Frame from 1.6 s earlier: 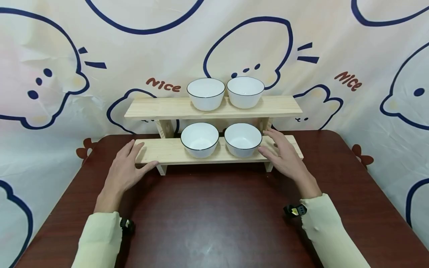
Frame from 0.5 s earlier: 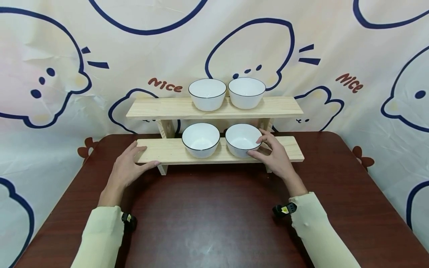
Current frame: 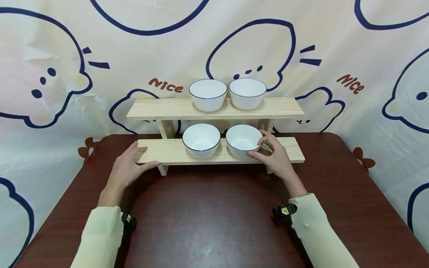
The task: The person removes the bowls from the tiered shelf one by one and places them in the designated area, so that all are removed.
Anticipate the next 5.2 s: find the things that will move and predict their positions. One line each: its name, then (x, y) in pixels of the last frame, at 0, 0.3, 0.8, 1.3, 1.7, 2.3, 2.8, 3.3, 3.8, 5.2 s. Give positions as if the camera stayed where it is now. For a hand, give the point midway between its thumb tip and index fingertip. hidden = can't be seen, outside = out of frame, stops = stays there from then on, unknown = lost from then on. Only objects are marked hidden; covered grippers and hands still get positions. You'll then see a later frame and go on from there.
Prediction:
white bowl with dark rim: (244, 141) (244, 142) (243, 147) (240, 150) (235, 156) (229, 162) (218, 170) (207, 173) (200, 175) (178, 182)
right hand: (249, 149) (250, 152) (250, 156) (248, 159) (244, 165) (240, 170) (229, 177) (219, 180) (212, 182) (190, 192)

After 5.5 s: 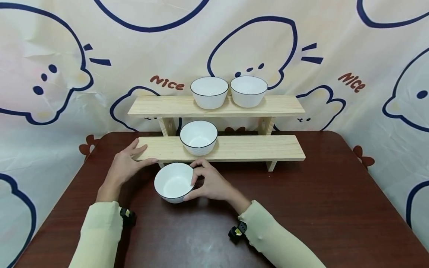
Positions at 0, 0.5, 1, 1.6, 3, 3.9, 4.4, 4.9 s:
white bowl with dark rim: (174, 182) (167, 184) (161, 184) (156, 186) stops
right hand: (185, 193) (176, 195) (169, 196) (163, 199) (183, 180) (207, 156) (212, 148) (211, 142)

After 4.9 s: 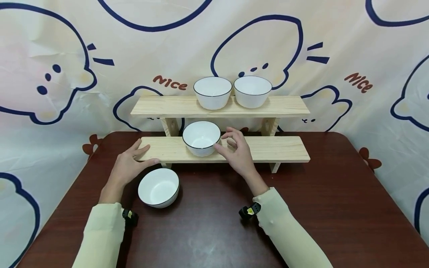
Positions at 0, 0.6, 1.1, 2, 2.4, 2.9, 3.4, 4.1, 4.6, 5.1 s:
white bowl with dark rim: (202, 138) (202, 138) (202, 138) (202, 138) (202, 138) (201, 142) (200, 147) (198, 154) (198, 161) (199, 175)
right hand: (214, 143) (206, 142) (204, 147) (204, 148) (205, 149) (205, 153) (205, 158) (205, 167) (208, 175) (211, 187)

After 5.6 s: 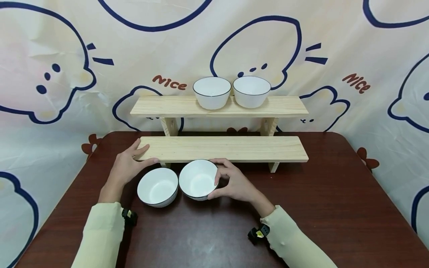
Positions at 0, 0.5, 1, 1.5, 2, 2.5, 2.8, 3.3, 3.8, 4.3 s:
right hand: (209, 191) (207, 194) (207, 195) (207, 197) (207, 197) (206, 193) (209, 185) (219, 174) (227, 167) (238, 154)

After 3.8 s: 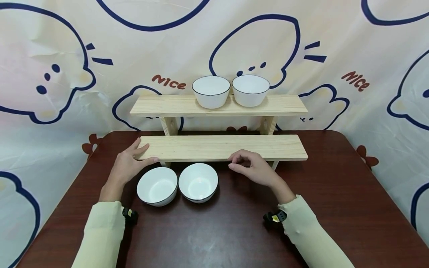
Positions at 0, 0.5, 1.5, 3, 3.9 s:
right hand: (227, 166) (237, 152) (262, 119) (264, 93) (257, 89)

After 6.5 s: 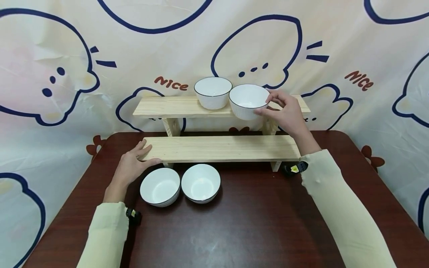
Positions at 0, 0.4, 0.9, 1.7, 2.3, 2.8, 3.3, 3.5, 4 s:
white bowl with dark rim: (249, 101) (246, 108) (246, 115) (242, 130) (239, 142) (238, 150) (239, 156) (241, 159) (243, 164)
right hand: (257, 108) (256, 115) (257, 122) (252, 138) (249, 149) (248, 158) (251, 164) (253, 168) (255, 175)

